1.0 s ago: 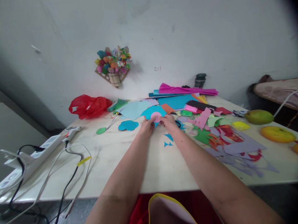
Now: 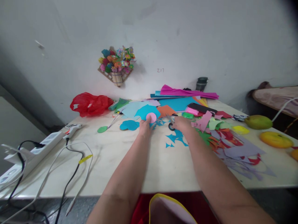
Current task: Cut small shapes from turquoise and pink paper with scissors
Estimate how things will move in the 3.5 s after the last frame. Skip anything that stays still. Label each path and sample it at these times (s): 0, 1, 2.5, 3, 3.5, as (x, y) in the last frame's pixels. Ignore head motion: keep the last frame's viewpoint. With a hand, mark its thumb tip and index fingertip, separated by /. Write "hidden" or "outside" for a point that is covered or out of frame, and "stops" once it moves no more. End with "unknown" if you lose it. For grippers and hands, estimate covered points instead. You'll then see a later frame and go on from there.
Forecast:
turquoise paper sheet: (146, 112) (141, 113) (142, 116) stops
black-handled scissors: (171, 126) (165, 122) (158, 127) stops
left hand: (151, 113)/(150, 118) (146, 114)/(144, 116) stops
right hand: (175, 125)/(174, 122) (157, 120)/(162, 123) (150, 123)/(155, 128) stops

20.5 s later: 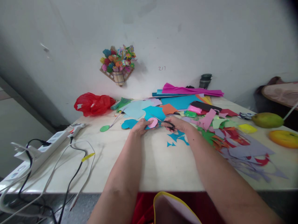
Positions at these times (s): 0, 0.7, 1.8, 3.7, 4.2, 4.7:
pink paper circle: (153, 123) (152, 123) (152, 125) (154, 120) (156, 120) (148, 115)
turquoise paper sheet: (154, 113) (155, 112) (156, 114) (152, 110) (153, 111) (143, 112)
left hand: (155, 121)/(154, 122) (155, 121)/(155, 122) (155, 123)/(157, 124) (156, 118)/(148, 121) (157, 116)/(151, 120) (148, 113)/(146, 114)
right hand: (160, 124)/(167, 127) (161, 126)/(168, 127) (165, 128)/(168, 129) (159, 118)/(162, 123) (158, 117)/(161, 123) (170, 127)/(169, 123)

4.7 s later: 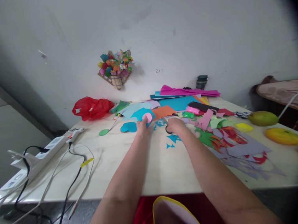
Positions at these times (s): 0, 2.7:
black-handled scissors: (168, 129) (154, 128)
right hand: (169, 128)/(168, 125) (145, 122)/(151, 129)

